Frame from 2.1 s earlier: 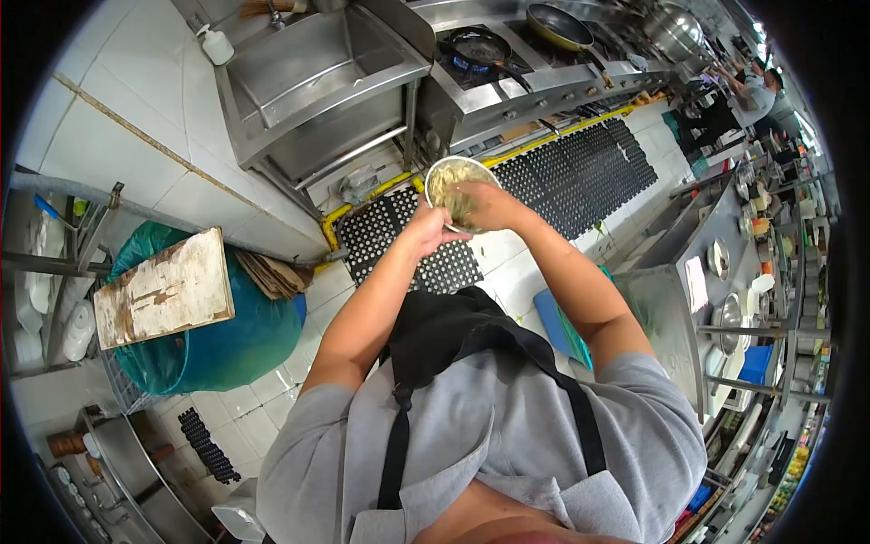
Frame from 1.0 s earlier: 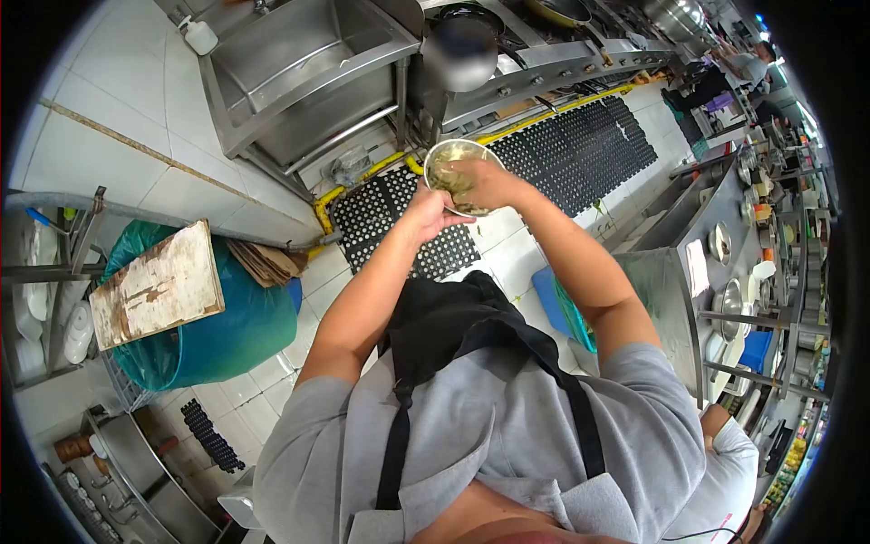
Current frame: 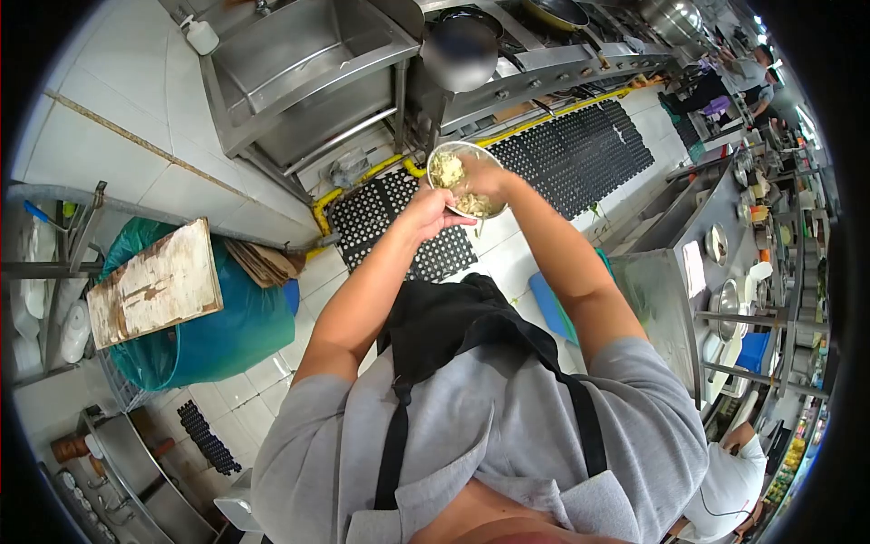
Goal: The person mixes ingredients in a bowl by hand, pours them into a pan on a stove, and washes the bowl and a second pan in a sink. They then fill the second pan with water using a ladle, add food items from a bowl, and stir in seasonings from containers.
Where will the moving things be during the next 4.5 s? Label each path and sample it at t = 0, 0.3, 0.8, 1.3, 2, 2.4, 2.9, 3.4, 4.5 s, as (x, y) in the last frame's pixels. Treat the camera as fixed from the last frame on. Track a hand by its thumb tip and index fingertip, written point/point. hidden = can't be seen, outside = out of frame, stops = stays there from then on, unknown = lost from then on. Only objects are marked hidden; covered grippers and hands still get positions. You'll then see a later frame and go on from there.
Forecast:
steel mixing bowl: (465, 181) (462, 193) (449, 182) (450, 184) (444, 159) (445, 155) (445, 154) (450, 148) (502, 11)
battered shredded vegetable mixture: (455, 182) (455, 199) (443, 191) (441, 191) (440, 159) (441, 158) (439, 162) (447, 155) (491, 19)
left hand: (453, 197)/(455, 173) (447, 212)/(457, 195) (428, 204)/(442, 187) (438, 210)/(427, 176) (426, 189)/(424, 156) (424, 183)/(426, 155) (429, 178)/(433, 150) (431, 174)/(431, 146) (481, 2)/outside
right hand: (453, 194)/(450, 158) (466, 191)/(453, 159) (455, 208)/(448, 199) (437, 191)/(435, 163) (467, 135)/(456, 120) (469, 123)/(455, 108) (450, 136)/(430, 124) (459, 122)/(445, 118) (488, 2)/outside

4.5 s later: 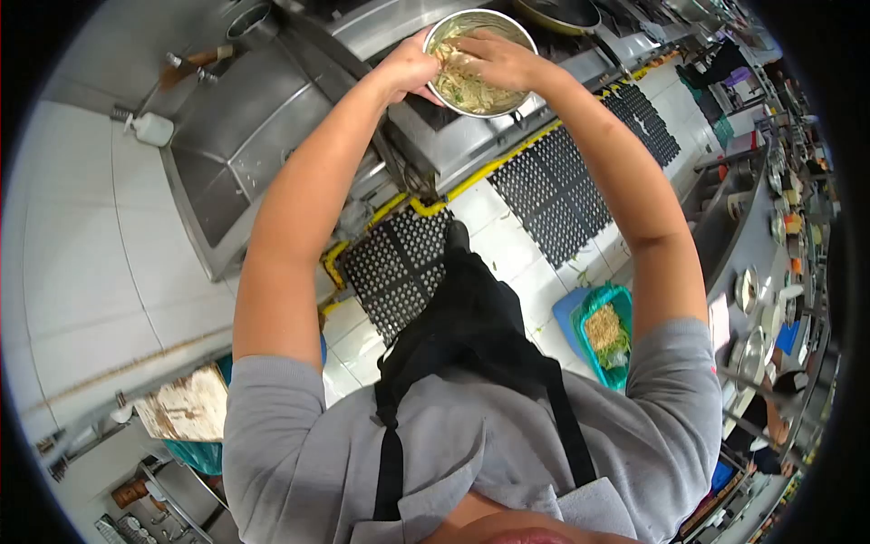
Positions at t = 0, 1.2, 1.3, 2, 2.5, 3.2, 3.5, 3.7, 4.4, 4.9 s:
steel mixing bowl: (480, 64) (467, 12) (458, 0) (402, 18) (345, 21) (215, 138) (213, 144) (214, 136) (232, 115) (243, 101)
battered shredded vegetable mixture: (466, 82) (456, 58) (450, 55) (446, 55) stops
left hand: (445, 59)/(455, 33) (442, 13)/outside (431, 8)/outside (391, 24)/(375, 12) (342, 39)/(350, 38) (216, 163)/(223, 154) (207, 168)/(215, 160) (207, 161)/(215, 154) (224, 136)/(233, 131) (233, 121)/(241, 116)
right hand: (456, 57)/(449, 38) (471, 59)/(464, 48) (471, 60)/(468, 48) (452, 66)/(442, 55) (457, 54)/(461, 44) (405, 62)/(429, 60) (434, 71)/(459, 68) (442, 57)/(468, 57) (429, 58)/(423, 43) (434, 65)/(427, 52)

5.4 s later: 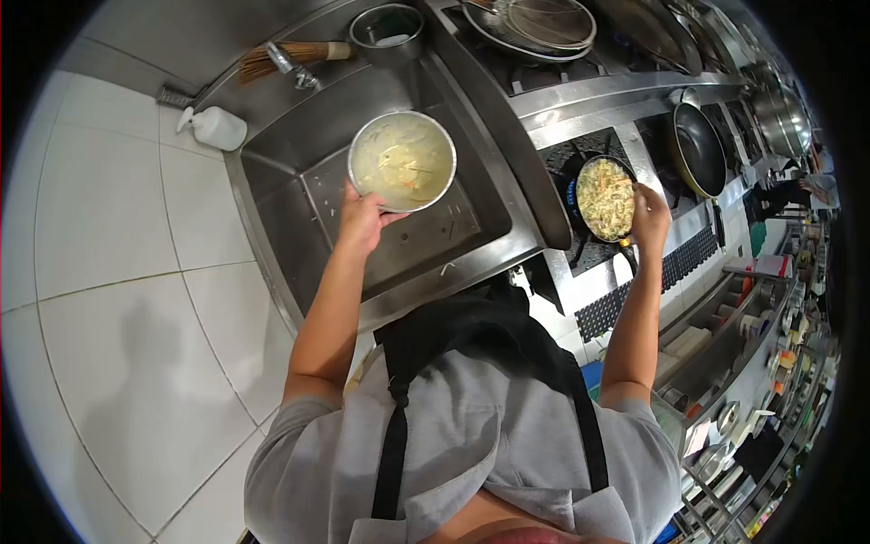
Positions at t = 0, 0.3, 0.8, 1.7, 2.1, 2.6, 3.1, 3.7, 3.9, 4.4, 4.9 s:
steel mixing bowl: (402, 162) (406, 165) (665, 140) (373, 220) (382, 197) stops
left hand: (384, 195)/(368, 161) (374, 190)/(366, 152) (631, 124)/(669, 99) (355, 232)/(350, 217) (316, 115)/(328, 118) (284, 82)/(305, 79) (314, 76)/(334, 72) (270, 88)/(290, 74) (318, 76)/(322, 73) (298, 72)/(300, 73) (356, 163)/(351, 163)
right hand: (635, 189)/(636, 179) (448, 171)/(436, 150) (637, 159)/(632, 129) (394, 147)/(382, 153) (387, 143)/(379, 150) (312, 86)/(310, 88) (305, 78)/(309, 82) (298, 94)/(296, 92) (313, 84)/(306, 80) (393, 228)/(391, 214) (620, 428)/(623, 431)

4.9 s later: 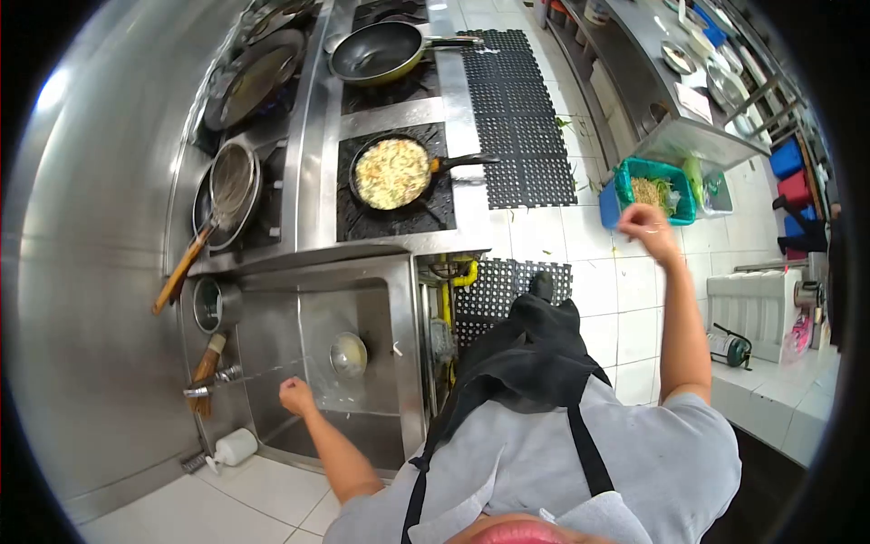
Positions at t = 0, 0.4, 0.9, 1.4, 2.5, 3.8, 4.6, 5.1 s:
left hand: (295, 375)/(294, 378) (530, 170)/(519, 153) (531, 93)/(520, 99) (463, 98)/(463, 110) (461, 96)/(460, 96) (453, 62)/(454, 67) (457, 71)/(459, 79) (456, 58)/(455, 74)
right hand: (621, 225)/(625, 223) (623, 293)/(622, 289) (663, 227)/(661, 233) (633, 87)/(633, 90) (527, 7)/(527, 9) outside (498, 1)/(500, 2) (505, 4)/(508, 5)

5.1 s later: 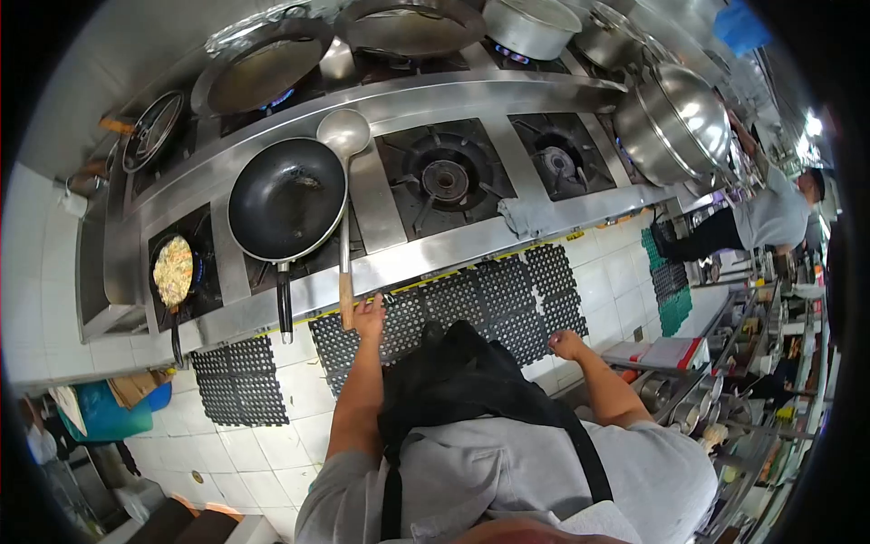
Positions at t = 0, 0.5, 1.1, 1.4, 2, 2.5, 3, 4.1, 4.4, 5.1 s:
large black wok with yellow outside: (287, 199) (287, 199) (287, 199) (287, 199) (287, 199) (288, 195) (98, 357) (61, 302) (78, 275) (97, 232)
left hand: (380, 291)/(368, 292) (323, 423)/(315, 413) (320, 443)/(314, 441) (320, 438)/(315, 441) (313, 440)/(311, 440) (303, 266)/(305, 277) (151, 455)/(149, 458) (70, 355)/(68, 358) (75, 326)/(74, 328) (86, 278)/(85, 280)
right hand: (549, 337)/(552, 340) (575, 239)/(569, 239) (578, 224)/(575, 223) (578, 224)/(578, 224) (564, 240)/(555, 244) (425, 324)/(423, 326) (338, 383)/(354, 382) (97, 284)/(105, 273) (94, 240)/(101, 238) (99, 170)/(105, 164)

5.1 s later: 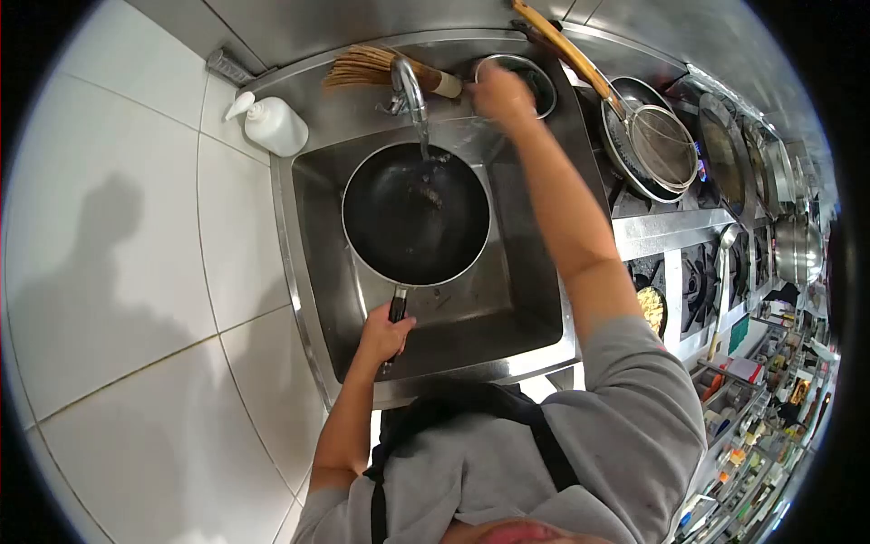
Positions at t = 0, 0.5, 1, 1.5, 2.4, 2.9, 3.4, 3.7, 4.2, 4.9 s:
large black wok with yellow outside: (416, 214) (433, 196) (417, 223) (423, 231) (415, 224) (373, 222) (441, 210) (397, 193) (352, 233) (364, 245)
blue-green sponge: (492, 124) (468, 118) (428, 179) (390, 184) (388, 189) (494, 100) (507, 100) stops
left hand: (414, 316)/(406, 319) (434, 301)/(426, 300) (412, 322)/(407, 321) (417, 328)/(413, 328) (404, 326)/(398, 324) (363, 318)/(358, 314) (429, 320)/(422, 315) (397, 311)/(391, 309) (332, 351)/(322, 339) (381, 412)/(372, 412)
right hand: (464, 91)/(476, 86) (470, 121)/(474, 92) (431, 201)/(421, 188) (396, 199)/(392, 187) (398, 216)/(383, 188) (499, 114)/(489, 100) (417, 169)/(419, 158) (414, 244)/(390, 223) (387, 120)/(379, 107) (511, 372)/(511, 369)

